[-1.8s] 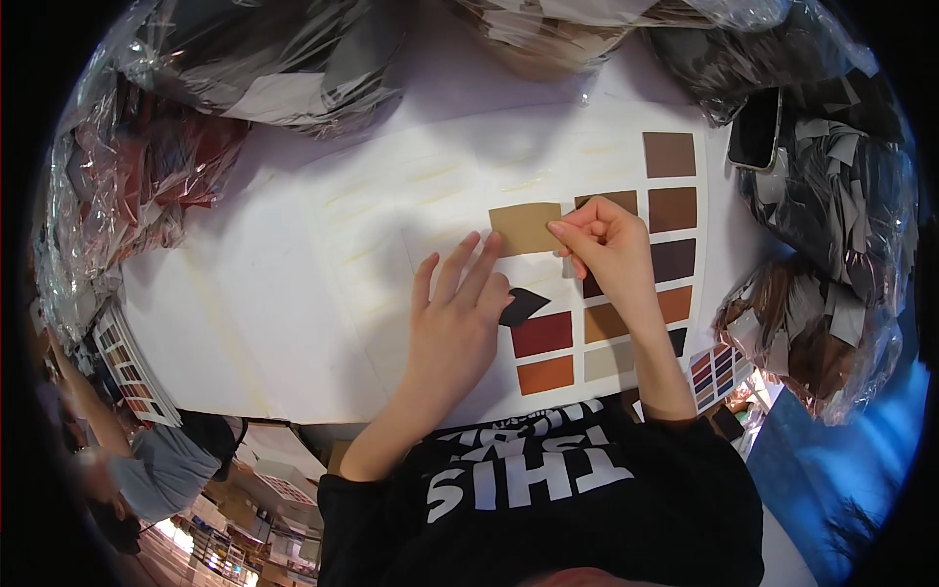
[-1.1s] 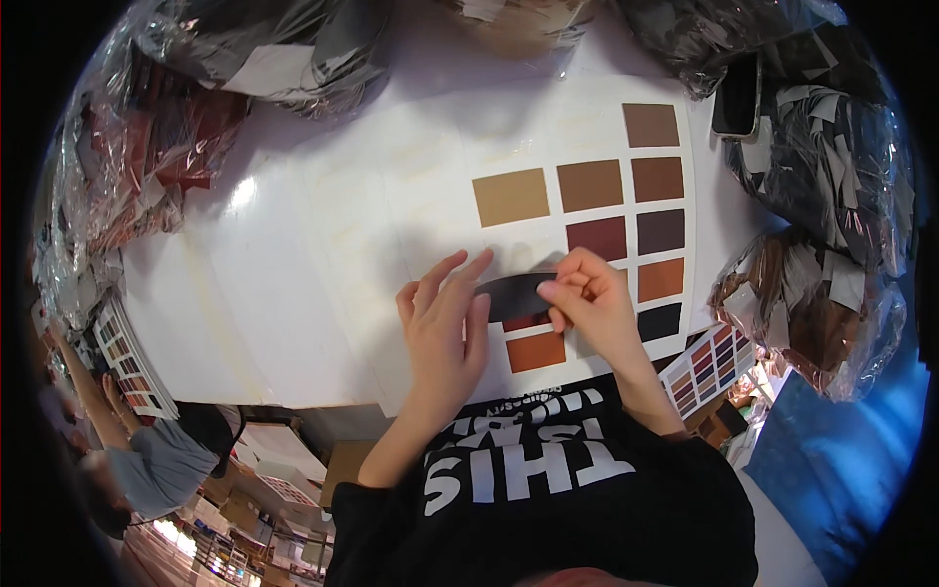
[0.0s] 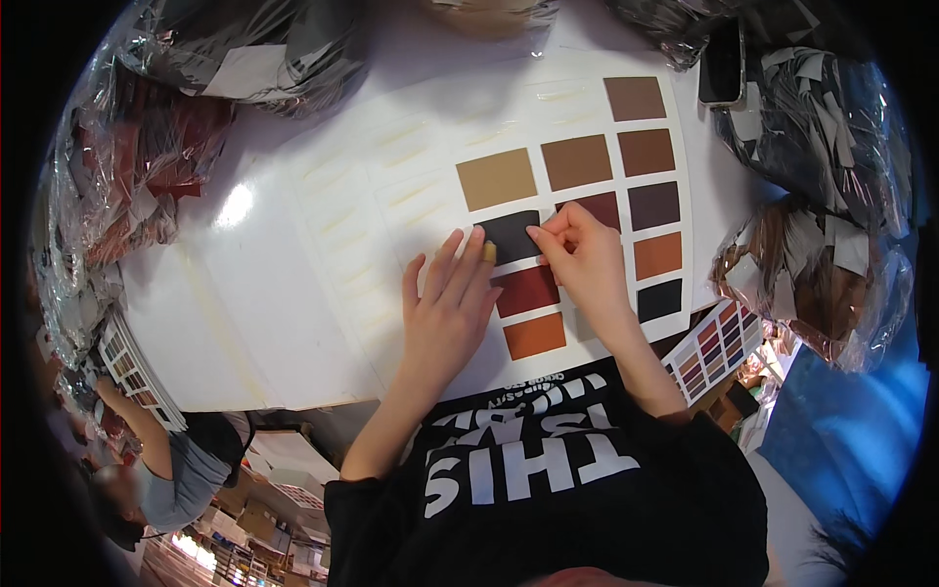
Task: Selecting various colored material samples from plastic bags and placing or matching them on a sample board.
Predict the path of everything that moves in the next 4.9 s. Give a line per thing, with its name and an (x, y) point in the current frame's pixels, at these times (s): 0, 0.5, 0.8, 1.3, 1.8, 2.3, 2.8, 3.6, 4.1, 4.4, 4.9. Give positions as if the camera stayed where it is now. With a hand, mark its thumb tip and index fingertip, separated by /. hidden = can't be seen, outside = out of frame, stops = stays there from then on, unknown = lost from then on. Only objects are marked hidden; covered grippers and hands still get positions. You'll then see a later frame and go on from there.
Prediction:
olive gray swatch: hidden hidden hidden hidden hidden hidden hidden (592, 104) (556, 110) (557, 112) (560, 99)
slate gray swatch: hidden hidden hidden hidden hidden hidden hidden (521, 234) (557, 194) (553, 198) (518, 176)
left hand: (490, 290)/(484, 254) (537, 284)/(535, 235) (705, 52)/(731, 13) outside unknown
right hand: (533, 229)/(551, 240) (601, 241)/(625, 257) (726, 291)/(738, 293) unknown

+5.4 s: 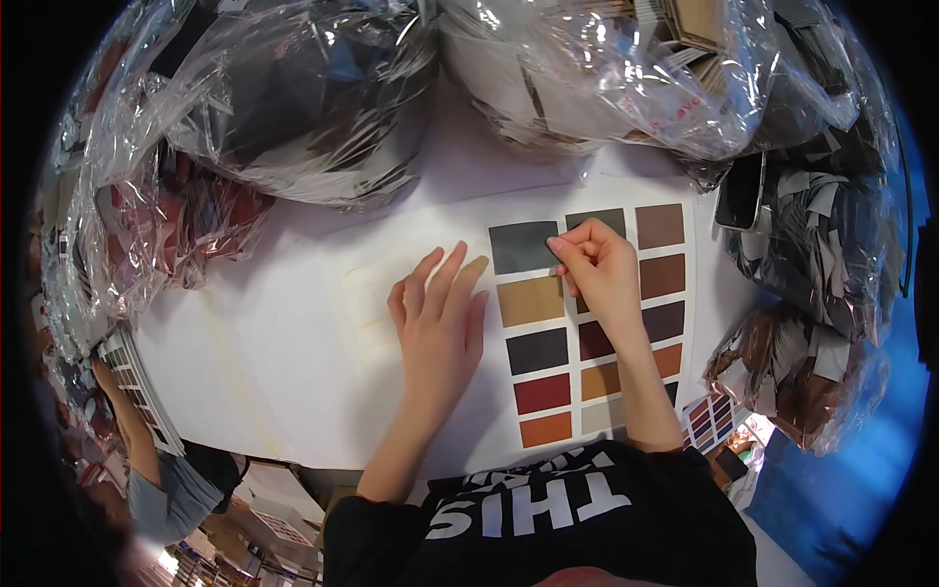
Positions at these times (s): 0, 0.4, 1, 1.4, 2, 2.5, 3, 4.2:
slate gray swatch: (524, 247) (522, 244) (526, 239) (521, 227) (528, 238) stops
dark blue swatch: hidden hidden hidden hidden hidden hidden (613, 364) (447, 410)
left hand: (470, 298)/(473, 261) (495, 297)/(495, 259) (523, 290)/(524, 242) (539, 284)/(533, 222) (874, 180)/(874, 172) (896, 210)/(898, 203) (613, 401)/(639, 324) (426, 413)/(429, 403)
right hand: (554, 240)/(560, 251) (549, 240)/(557, 249) (563, 243)/(587, 248) (620, 358)/(638, 359) (727, 458)/(737, 459) (845, 425)/(847, 426) (830, 368)/(834, 354) (838, 412)/(848, 403)

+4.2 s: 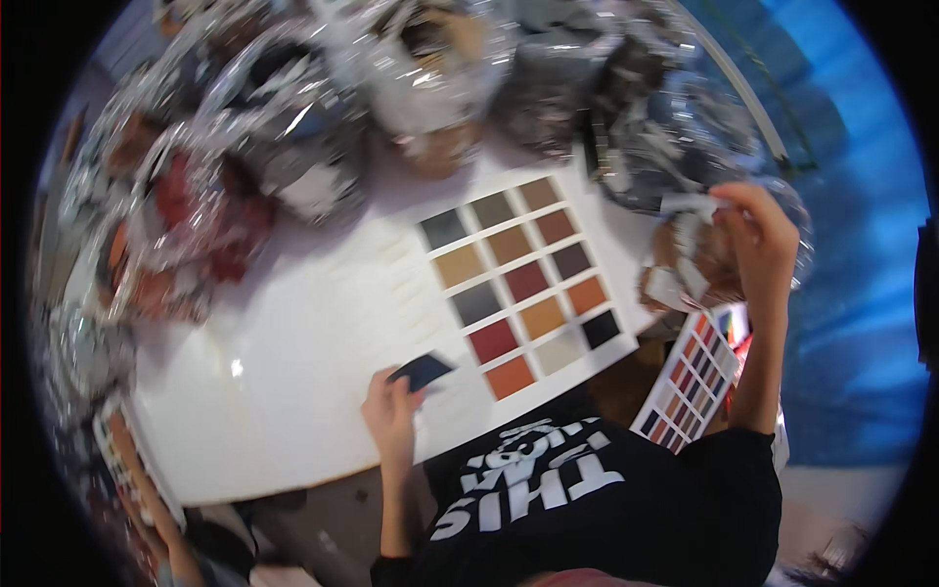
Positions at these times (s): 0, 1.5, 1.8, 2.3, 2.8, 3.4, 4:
dark blue swatch: (420, 371) (416, 338) (410, 334) (401, 256) (396, 254) (397, 254) (389, 252)
caramel brown swatch: (695, 204) (410, 290) (410, 288) (399, 279) stops
left hand: (403, 380)/(404, 373) (398, 333)/(397, 336) (387, 333)/(388, 331) (372, 302)/(367, 282) (383, 295)/(376, 272) (389, 294)/(385, 270) (457, 299)/(433, 253)
right hand: (725, 209)/(717, 191) (430, 287)/(444, 292) (439, 292)/(445, 280) (413, 247)/(429, 250) (408, 245)/(422, 250) (410, 248)/(427, 241) (589, 252)/(592, 240)

